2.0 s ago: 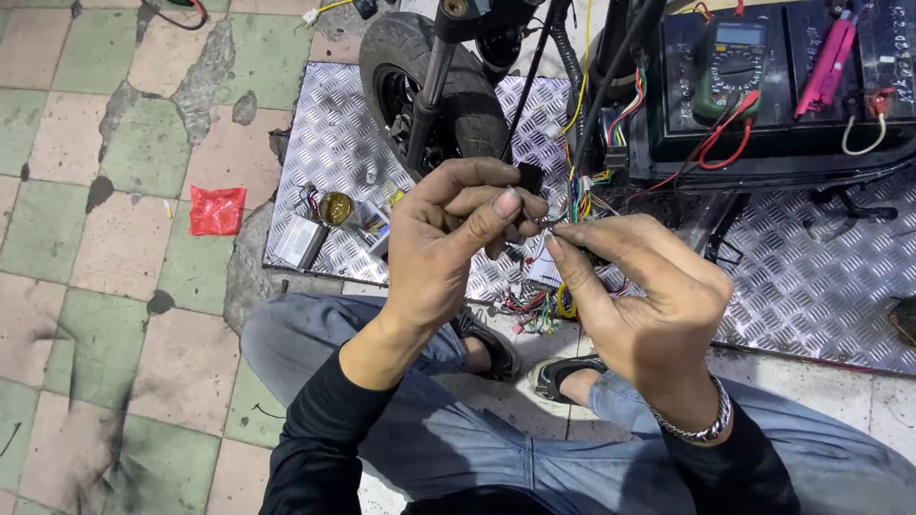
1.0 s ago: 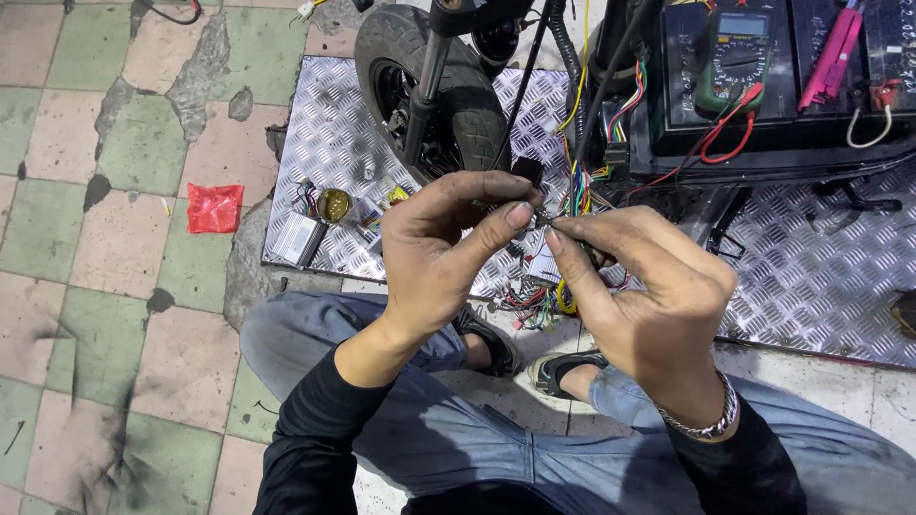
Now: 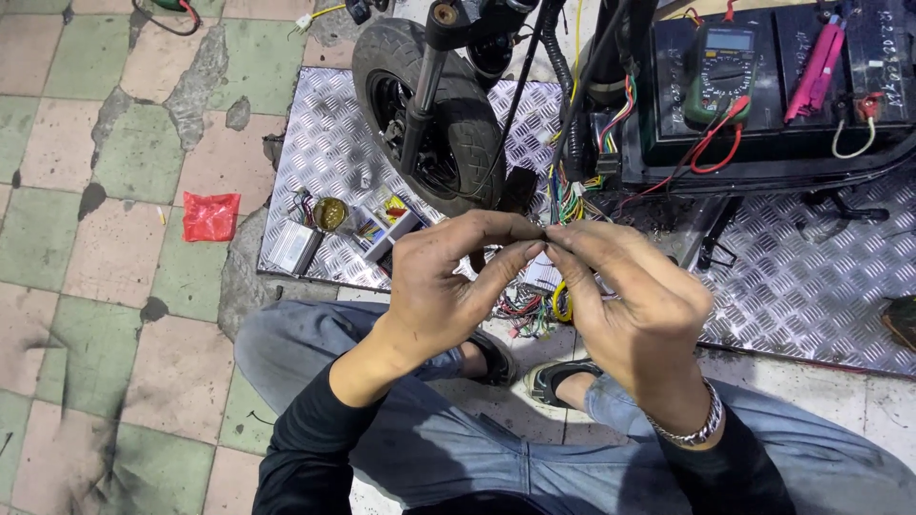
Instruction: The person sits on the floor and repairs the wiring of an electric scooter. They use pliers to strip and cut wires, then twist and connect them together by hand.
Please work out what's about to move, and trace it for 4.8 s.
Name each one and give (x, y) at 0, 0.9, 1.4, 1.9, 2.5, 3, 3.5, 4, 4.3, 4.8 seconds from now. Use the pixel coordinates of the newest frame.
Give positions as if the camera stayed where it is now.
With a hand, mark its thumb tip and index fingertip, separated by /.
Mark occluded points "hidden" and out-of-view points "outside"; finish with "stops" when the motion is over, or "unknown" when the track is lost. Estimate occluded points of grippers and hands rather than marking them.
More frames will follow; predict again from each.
black cable with thin coloured wire ends: (547, 236) (573, 240) (595, 231) (636, 229) (653, 242) (647, 241) (662, 217) (651, 204) (644, 214) (644, 219)
left hand: (533, 253)/(533, 235) (562, 252)/(558, 233) (525, 206)/(530, 185) (605, 220)/(629, 198) (637, 210)/(652, 173) (598, 245)/(621, 213) (660, 207)/(667, 202) (640, 212)/(663, 179) (633, 221)/(648, 195) (633, 217)/(642, 210)
right hand: (553, 253)/(557, 230) (561, 251)/(573, 241) (611, 256)/(632, 242) (661, 257)/(675, 243) (669, 285)/(678, 270) (654, 291)/(672, 280) (666, 232)/(664, 233) (657, 210)/(663, 216) (640, 219)/(652, 219) (644, 222)/(655, 219)

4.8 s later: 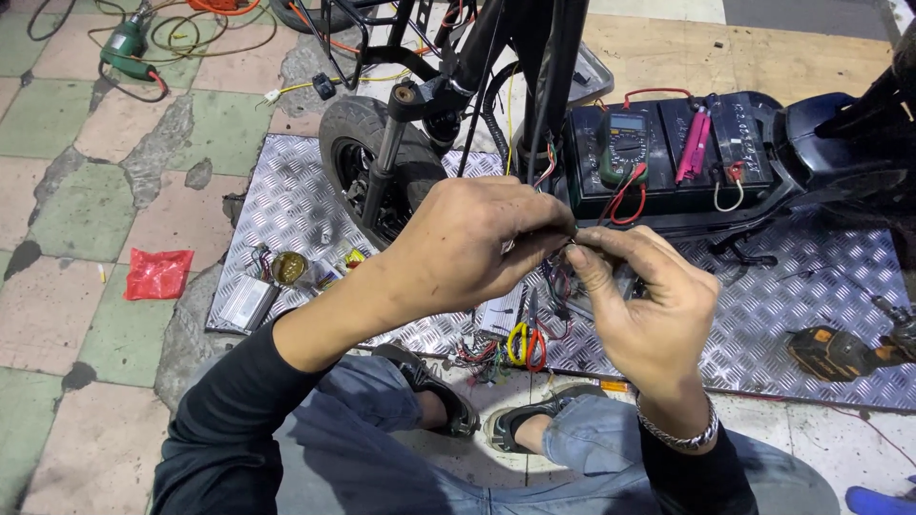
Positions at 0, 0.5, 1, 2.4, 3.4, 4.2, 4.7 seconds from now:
black cable with thin coloured wire ends: (571, 237) (575, 231) (575, 230) (568, 248) (556, 240) (531, 229) (527, 215)
left hand: (563, 233)/(568, 228) (555, 231)/(565, 228) (548, 240)/(565, 225) (552, 263)/(567, 229) (535, 250)/(551, 217) (517, 247)/(506, 208) (515, 229)/(483, 211)
right hand: (572, 243)/(579, 241) (570, 240)/(573, 240) (573, 243)/(570, 246) (578, 262)/(577, 242) (556, 268)/(567, 239) (527, 264)/(520, 219) (524, 230)/(526, 219)

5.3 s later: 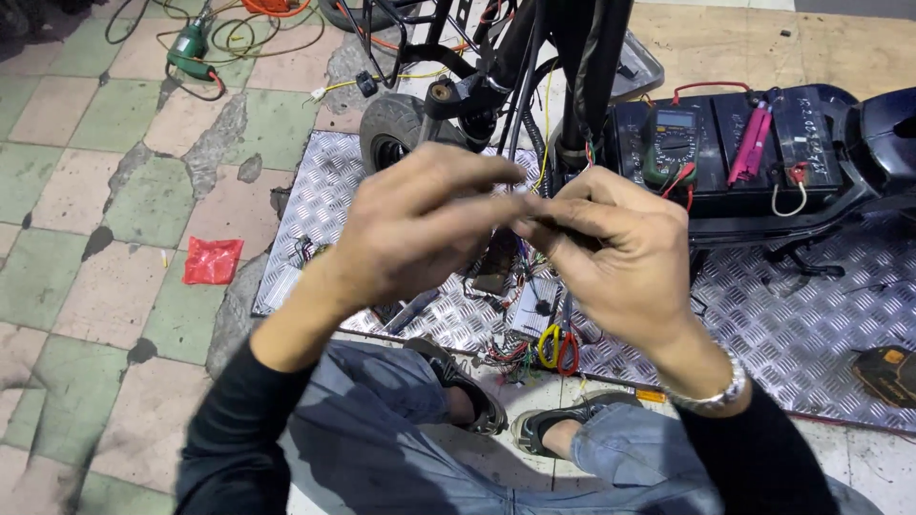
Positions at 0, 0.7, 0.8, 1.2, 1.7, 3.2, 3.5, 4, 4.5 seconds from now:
black cable with thin coloured wire ends: (530, 212) (533, 221) (533, 223) (520, 229) (505, 236) (499, 242) (497, 251) (494, 253) (508, 274)
left hand: (501, 215)/(526, 203) (515, 228)/(529, 214) (514, 234)/(529, 214) (506, 235)/(513, 205) (474, 224)/(484, 204) (486, 247)/(494, 241) (486, 268)/(491, 276) (486, 264)/(489, 247) (499, 283)/(502, 269)
right hand: (525, 228)/(521, 206) (548, 243)/(532, 235) (540, 245)/(528, 236) (539, 244)/(528, 229) (523, 239)/(515, 233) (515, 252)/(506, 245) (520, 260)/(506, 242) (512, 264)/(506, 254) (514, 281)/(516, 278)

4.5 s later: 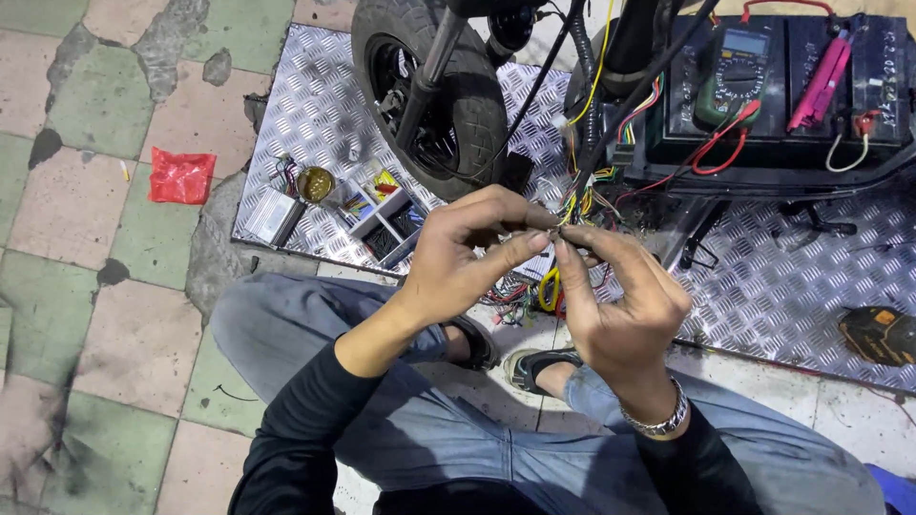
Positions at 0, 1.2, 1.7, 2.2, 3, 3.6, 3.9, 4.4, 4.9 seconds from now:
black cable with thin coloured wire ends: (558, 229) (577, 247) (577, 241) (575, 244) (575, 245) (568, 243) hidden hidden hidden
left hand: (546, 240)/(550, 221) (570, 265)/(564, 233) (572, 250)/(567, 231) (573, 251)/(565, 237) (574, 242)/(566, 222) (559, 250)/(561, 240) (542, 246)/(534, 211) (455, 251)/(451, 245) (470, 244)/(463, 238)
right hand: (564, 238)/(567, 235) (562, 255)/(589, 257) (560, 253)/(597, 245) (559, 252)/(599, 248) (558, 260)/(597, 251) (574, 256)/(608, 228) (650, 248)/(679, 232) (616, 311)/(614, 303) (648, 320)/(701, 336)

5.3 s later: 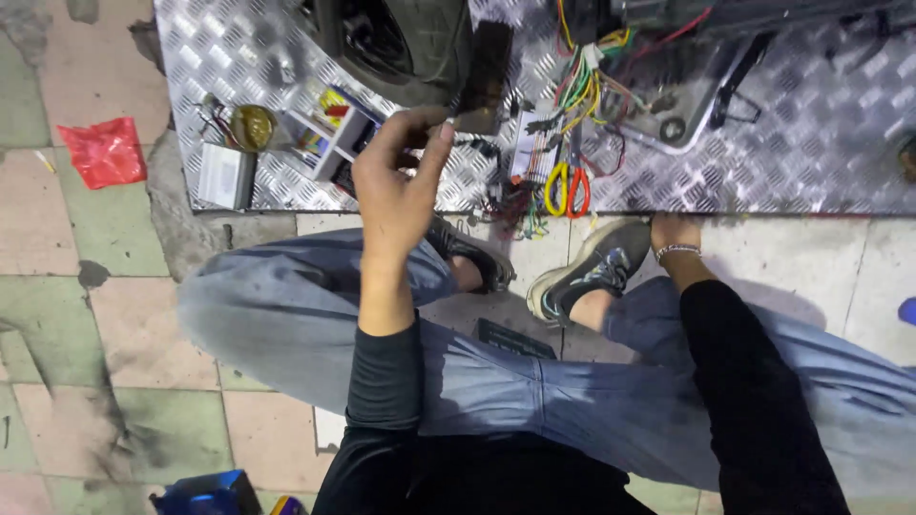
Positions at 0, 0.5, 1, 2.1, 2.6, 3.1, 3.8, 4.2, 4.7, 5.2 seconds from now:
black cable with thin coloured wire ends: hidden (500, 61) (333, 139) (345, 168) (350, 170) (361, 171) (375, 162) (376, 184) (368, 189) (387, 176)
orange lighter: hidden (563, 267) (454, 222) (423, 184) (435, 200) (466, 198) (474, 215) (509, 207) (500, 207) (494, 218)
left hand: (450, 128)/(442, 119) (495, 108)/(477, 80) (294, 175)/(271, 115) (320, 211)/(282, 177) (328, 212)/(294, 174) (332, 208)/(318, 164) (325, 189)/(334, 160) (370, 223)/(336, 190) (370, 219)/(337, 199) (364, 206)/(342, 175)
right hand: (665, 221)/(667, 227) (580, 283)/(564, 253) (455, 226)/(405, 206) (422, 140)/(406, 199) (424, 159)/(449, 114) (438, 167)/(460, 113) (444, 181)/(470, 137) (466, 157)/(497, 116) (463, 163)/(489, 118) (454, 178)/(487, 142)

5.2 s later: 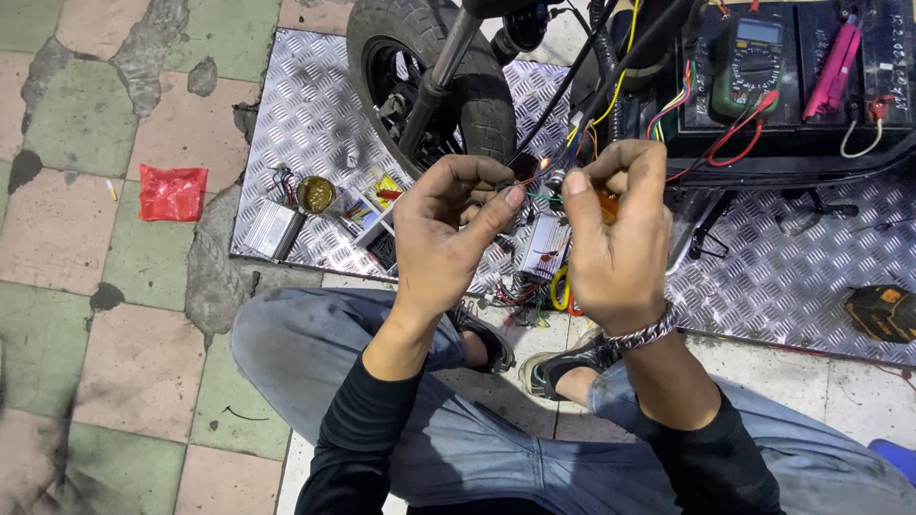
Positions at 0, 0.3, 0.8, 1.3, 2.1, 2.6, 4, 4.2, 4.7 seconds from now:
black cable with thin coloured wire ends: (535, 177) (534, 180) (535, 174) (538, 172) (555, 171) hidden hidden hidden hidden
orange lighter: hidden hidden hidden (600, 182) (775, 219) (750, 258) (677, 216) (657, 240) (651, 273)
left hand: (518, 191)/(503, 176) (517, 193)/(502, 173) (524, 191)/(517, 184) (526, 194)/(520, 189) (548, 206)/(536, 168) (539, 232)/(541, 218) (581, 250)/(567, 246) (531, 233)/(528, 236) (563, 233)/(545, 219)
right hand: (588, 174)/(601, 165) (590, 178)/(602, 169) (583, 170)/(594, 167) (595, 157)/(604, 148) (628, 214)/(632, 208) (677, 259)/(671, 271) (558, 265)/(565, 255) (607, 263)/(617, 251) (551, 297)/(569, 285)

